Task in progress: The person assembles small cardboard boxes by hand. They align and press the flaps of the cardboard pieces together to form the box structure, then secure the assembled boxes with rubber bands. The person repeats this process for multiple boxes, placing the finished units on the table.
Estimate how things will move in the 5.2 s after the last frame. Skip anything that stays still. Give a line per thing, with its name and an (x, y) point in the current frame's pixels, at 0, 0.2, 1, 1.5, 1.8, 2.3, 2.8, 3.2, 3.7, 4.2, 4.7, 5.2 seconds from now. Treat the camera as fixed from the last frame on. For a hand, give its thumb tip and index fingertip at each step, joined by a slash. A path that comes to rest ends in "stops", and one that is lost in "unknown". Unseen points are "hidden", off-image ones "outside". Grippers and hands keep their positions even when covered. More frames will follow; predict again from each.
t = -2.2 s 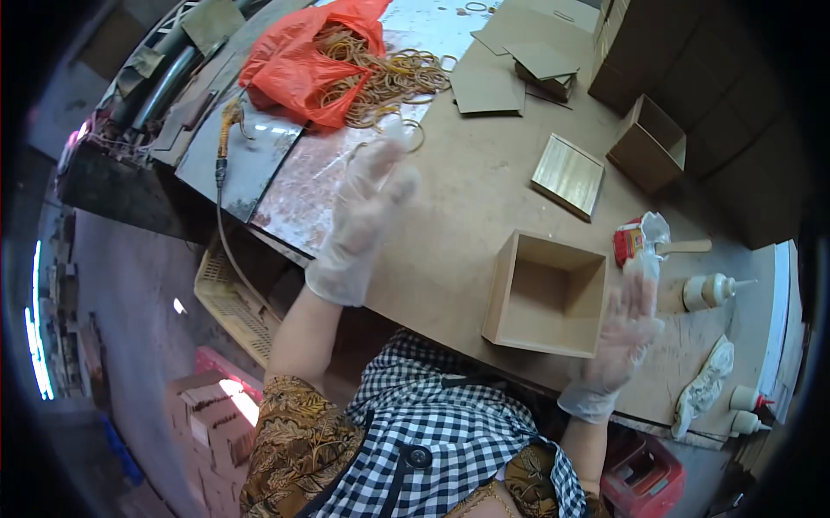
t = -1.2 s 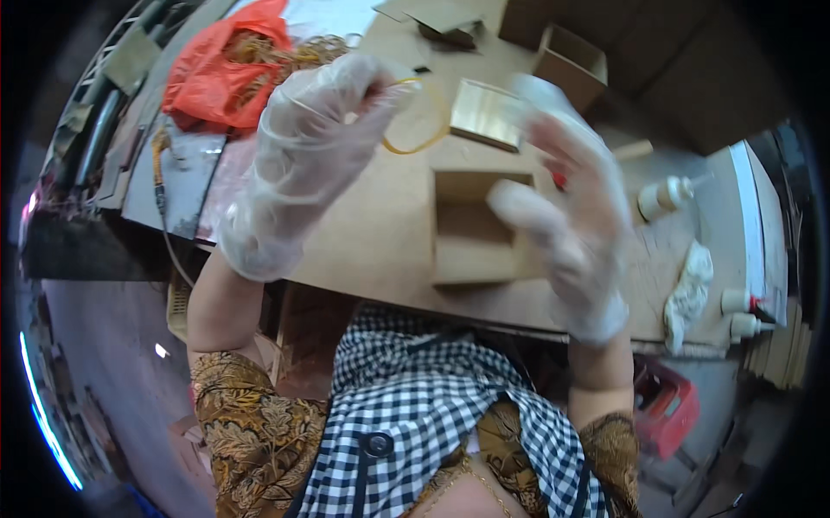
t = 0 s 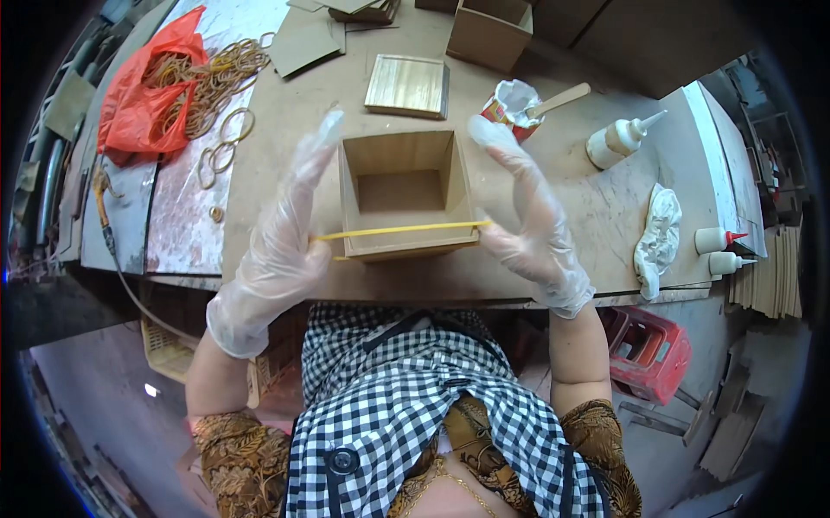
open wooden box: (406, 194) (408, 183) (415, 203) (417, 207) (405, 149) (409, 145) (416, 151) (405, 140) outside (557, 50) stops
yellow rubber band: (402, 229) (406, 211) (406, 142) (350, 203) hidden hidden hidden hidden outside hidden hidden hidden
left hand: (303, 236)/(332, 139) (310, 216)/(348, 126) (343, 153)/(346, 115) (350, 172)/(363, 151) (342, 182)/(338, 118) (308, 152)/(322, 111) (339, 108)/(363, 85) (281, 145)/(286, 120) (318, 168)/(318, 144) (337, 177)/(341, 154) (347, 174)/(351, 154) (342, 147)/(325, 107)
right hand: (481, 215)/(487, 144) (472, 210)/(464, 110) (473, 150)/(474, 129) (479, 157)/(471, 120) (435, 188)/(489, 99) (562, 104)/(534, 77) (494, 100)/(456, 74) (418, 195)/(425, 166) (605, 9)/outside (563, 61)/(569, 52) (581, 33)/(581, 25) (469, 215)/(467, 206)

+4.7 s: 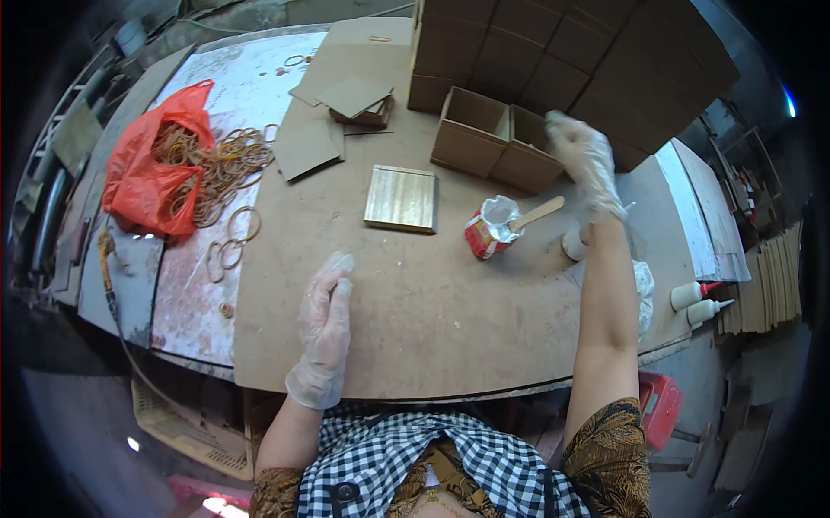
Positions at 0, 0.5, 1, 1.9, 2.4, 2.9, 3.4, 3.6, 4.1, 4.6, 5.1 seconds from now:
grooved light wood panel: (401, 198) (401, 198) (401, 198) (430, 295) (417, 370) (401, 362) (383, 239) (380, 293) (412, 355) (400, 371) (341, 314)
grooved light wood panel: hidden hidden hidden hidden (460, 369) (460, 401) (431, 291) (412, 279) stops
grooved light wood panel: hidden hidden hidden hidden (447, 360) hidden hidden hidden (436, 359) (443, 378) (378, 312)
grooved light wood panel: hidden hidden hidden hidden (434, 350) hidden hidden hidden hidden hidden (344, 278)
left hand: (344, 288)/(347, 269) (339, 263)/(322, 220) (379, 246)/(396, 153) (427, 369)/(383, 230) (427, 425)/(386, 305) (415, 426)/(376, 306) (413, 294)/(336, 191) (416, 352)/(345, 238) (437, 422)/(386, 300) (411, 439)/(373, 314) (385, 366)/(301, 278)
right hand: (552, 131)/(551, 120) (453, 321)/(451, 314) (431, 328)/(422, 308) (438, 374)/(459, 246) (425, 430)/(445, 281) (473, 421)/(455, 289) (447, 303)/(436, 287) (461, 370)/(466, 330) (426, 410)/(421, 288) (453, 417)/(433, 296) (459, 310)/(515, 255)

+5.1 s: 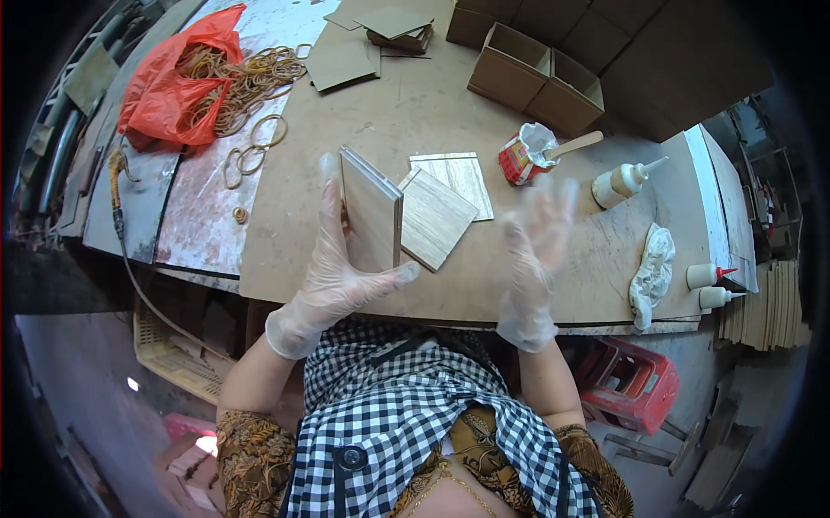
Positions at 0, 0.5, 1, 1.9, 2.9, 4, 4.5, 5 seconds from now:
grooved light wood panel: (370, 214) (453, 263) (413, 283) (317, 224) stops
grooved light wood panel: (434, 220) (434, 220) (434, 220) (434, 220) (425, 156) (440, 152) stops
grooved light wood panel: (377, 176) (482, 225) (497, 285) (457, 244) (409, 269) (415, 275) stops
brown cardboard square: (341, 61) (341, 61) (341, 61) (341, 61) (341, 61) (336, 54) (417, 207) (418, 224)
left hand: (408, 277)/(331, 173) (450, 347)/(414, 203) (414, 378)/(381, 222) (450, 317)/(412, 184) (394, 322)/(405, 218) (320, 66)/(325, 56) (413, 225)/(431, 175) (297, 256)/(271, 226)
right hand: (496, 223)/(554, 183) (468, 335)/(432, 231) (531, 356)/(470, 243) (467, 294)/(449, 246) (420, 181)/(446, 117) (515, 237)/(524, 206) (442, 231)/(435, 195) (440, 234)/(431, 214)

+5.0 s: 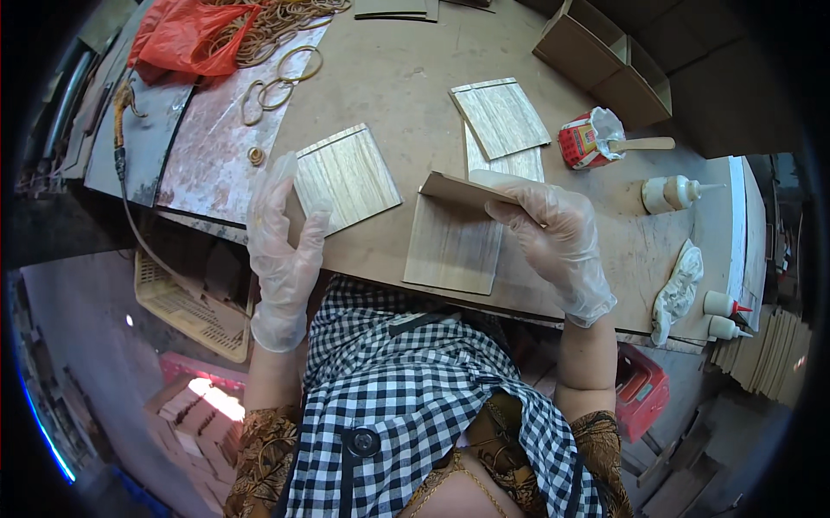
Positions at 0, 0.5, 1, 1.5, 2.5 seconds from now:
brown cardboard square: (469, 194) (461, 192) (457, 191) (456, 190) (478, 163)
left hand: (320, 209)/(294, 172) (335, 210)/(306, 175) (336, 213)/(308, 174) (333, 215)/(306, 172) (404, 269)/(409, 231)
right hand: (492, 209)/(487, 186) (499, 213)/(493, 195) (496, 213)/(492, 195) (497, 213)/(489, 190) (492, 172)/(500, 172)

